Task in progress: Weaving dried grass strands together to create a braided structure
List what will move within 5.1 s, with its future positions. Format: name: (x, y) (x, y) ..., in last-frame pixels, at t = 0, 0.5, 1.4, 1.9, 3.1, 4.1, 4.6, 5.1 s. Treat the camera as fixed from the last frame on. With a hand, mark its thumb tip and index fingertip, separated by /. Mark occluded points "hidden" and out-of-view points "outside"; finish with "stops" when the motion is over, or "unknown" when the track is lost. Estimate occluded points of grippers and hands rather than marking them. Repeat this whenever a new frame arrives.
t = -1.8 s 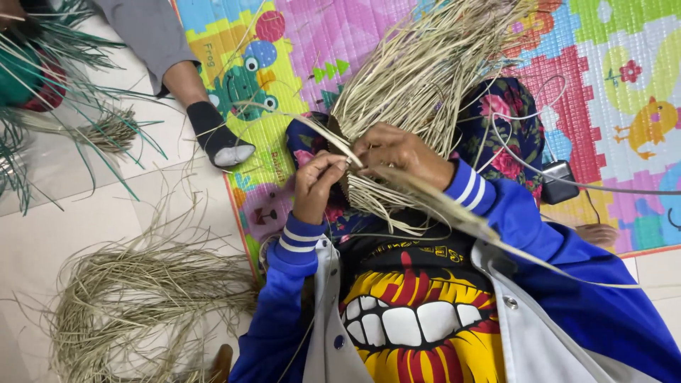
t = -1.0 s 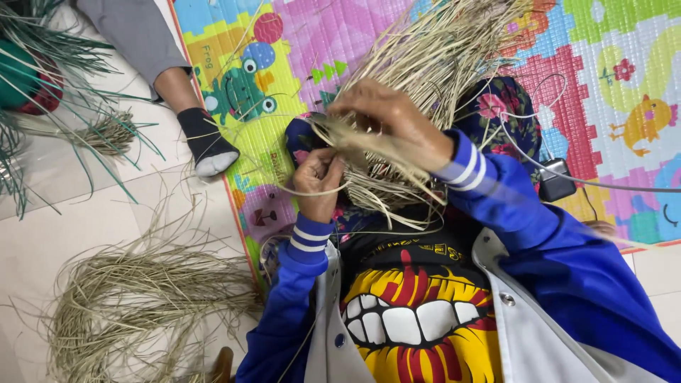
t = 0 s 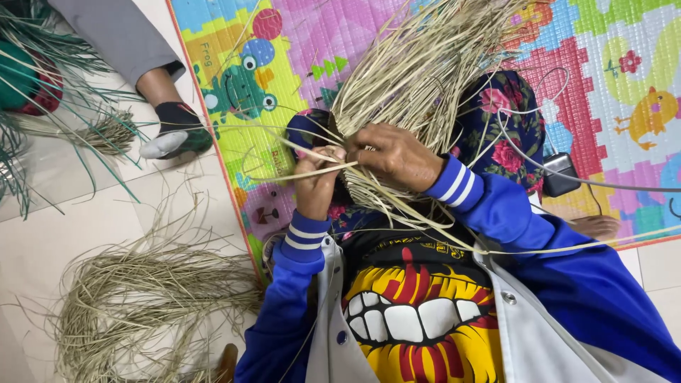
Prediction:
left hand: (344, 154)/(341, 157) (347, 159)/(347, 163) (343, 158)/(343, 162) (340, 159)/(342, 151) (327, 151)/(323, 152) (327, 138)/(319, 137) (326, 132)/(321, 138) (338, 132)/(332, 140)
right hand: (349, 160)/(353, 160) (333, 138)/(339, 131) (351, 157)/(361, 161) (326, 121)/(334, 120) (348, 128)/(346, 136) (325, 190)/(324, 161) outside (377, 158)/(386, 152)

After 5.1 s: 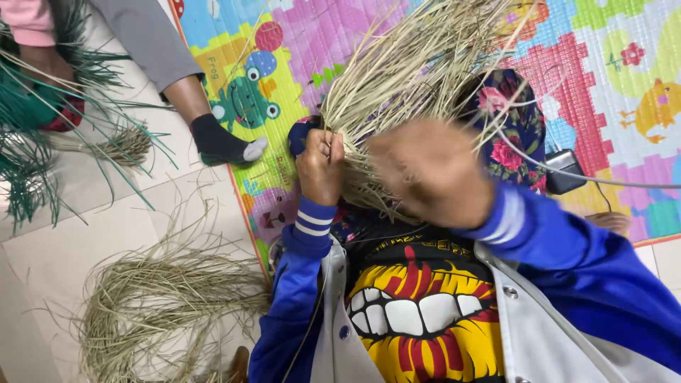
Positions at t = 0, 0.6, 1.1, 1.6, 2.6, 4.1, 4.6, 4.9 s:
partly woven dried grass piece with long loose strands: (389, 109) (385, 119) (384, 122) (385, 123) (387, 121) (395, 124) stops
left hand: (338, 135)/(331, 143) (252, 124)/(255, 124) (321, 178)/(320, 164) (333, 161)/(339, 166) (338, 166)/(345, 167) (357, 171)/(356, 168) (357, 168)/(355, 173) (348, 164)/(353, 160)
right hand: (372, 159)/(381, 152) (351, 164)/(362, 169) (350, 160)/(363, 170) (347, 168)/(364, 175) (344, 170)/(353, 167) (364, 169)/(387, 180) (369, 170)/(376, 168) (370, 185)/(374, 179)

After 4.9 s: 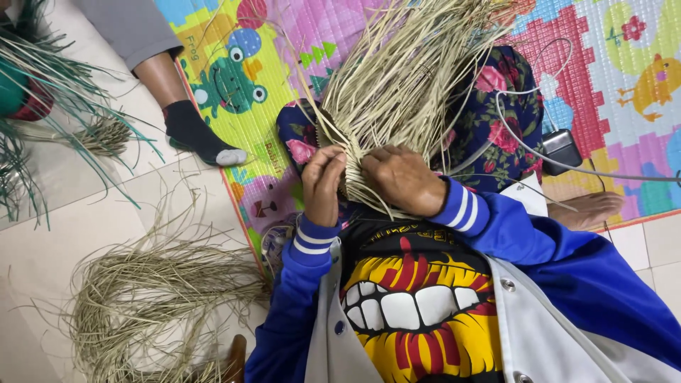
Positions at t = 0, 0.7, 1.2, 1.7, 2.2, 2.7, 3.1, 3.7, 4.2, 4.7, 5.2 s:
left hand: (342, 155)/(347, 150) (354, 139)/(354, 148) (354, 132)/(355, 139) (357, 127)/(355, 137) (343, 137)/(336, 138) (336, 141)/(324, 142) (329, 149)/(329, 150) (326, 150)/(332, 152) (328, 148)/(329, 158) (338, 153)/(340, 159) (340, 158)/(343, 157)
right hand: (366, 176)/(369, 169) (361, 131)/(367, 124) (354, 136)/(360, 128) (253, 294)/(254, 296) (356, 145)/(362, 147) (346, 156)/(359, 165) (347, 159)/(359, 166) (355, 159)/(361, 150) (358, 164)/(358, 161) (362, 163)/(361, 155) (345, 157)/(340, 155)

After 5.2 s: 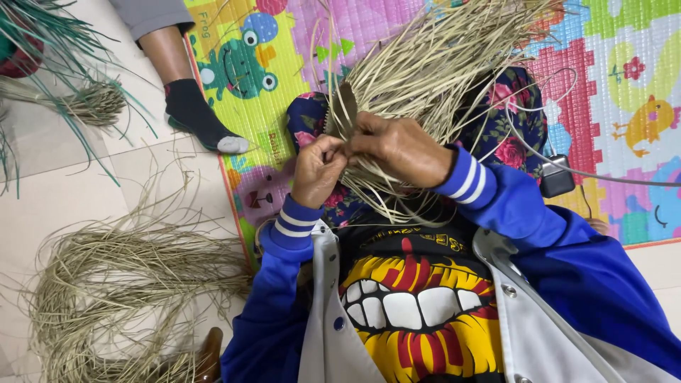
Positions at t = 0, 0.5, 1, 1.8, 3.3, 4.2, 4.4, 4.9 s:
partly woven dried grass piece with long loose strands: (396, 113) (396, 114) (400, 106) (400, 107) (403, 105) (404, 101) (404, 103) (402, 97)
left hand: (348, 154)/(351, 154) (350, 147)/(350, 150) (346, 150)/(349, 148) (341, 148)/(349, 151) (350, 136)/(346, 130) (346, 146)/(342, 140) (356, 137)/(349, 138) (342, 137)/(338, 124)
right hand: (355, 154)/(351, 151) (439, 88)/(419, 60) (356, 139)/(355, 132) (356, 150)/(356, 143) (358, 146)/(361, 145) (363, 134)/(362, 130) (356, 140)/(358, 139) (348, 133)/(348, 127)

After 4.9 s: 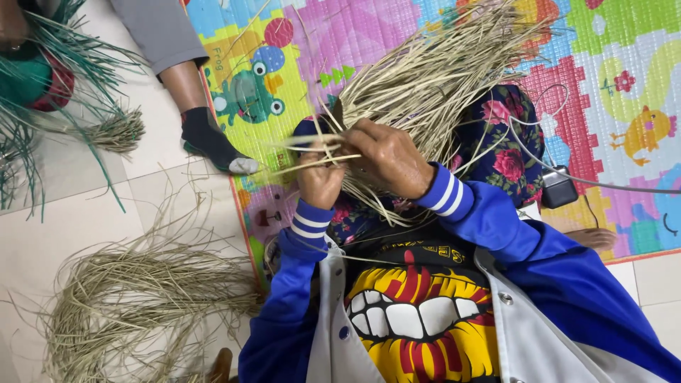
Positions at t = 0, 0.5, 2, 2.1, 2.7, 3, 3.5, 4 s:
partly woven dried grass piece with long loose strands: (396, 115) (396, 116) (393, 117) (392, 117) (398, 122) (400, 123) (401, 124) (402, 128)
left hand: (341, 153)/(338, 142) (348, 145)/(346, 139) (336, 140)/(329, 139) (338, 137)/(333, 141) (350, 146)/(350, 144) (360, 153)/(356, 154) (364, 146)/(362, 150) (356, 164)/(355, 165)
right hand: (347, 149)/(346, 144) (355, 142)/(357, 137) (328, 183)/(326, 163) (340, 172)/(339, 156) (544, 23)/outside (370, 152)/(366, 148) (342, 201)/(351, 200) (323, 218)/(327, 211)

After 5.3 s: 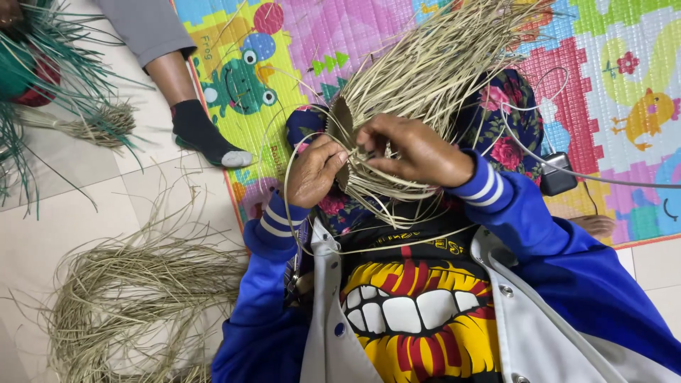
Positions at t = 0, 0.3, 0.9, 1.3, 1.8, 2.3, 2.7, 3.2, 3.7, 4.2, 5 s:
left hand: (343, 156)/(347, 161) (342, 156)/(349, 153) (345, 160)/(339, 163) (341, 157)/(339, 163) (345, 153)/(346, 160) (348, 146)/(345, 152) (346, 151)/(344, 155) (343, 146)/(342, 155) (337, 144)/(335, 134) (338, 142)/(340, 136) (341, 148)/(343, 153)
right hand: (368, 161)/(359, 141) (360, 156)/(352, 146) (345, 149)/(341, 141) (345, 154)/(348, 147) (353, 165)/(359, 165) (345, 134)/(348, 130) (352, 145)/(343, 140) (353, 144)/(350, 142) (342, 139)/(337, 116) (341, 151)/(340, 144) (347, 144)/(350, 143)

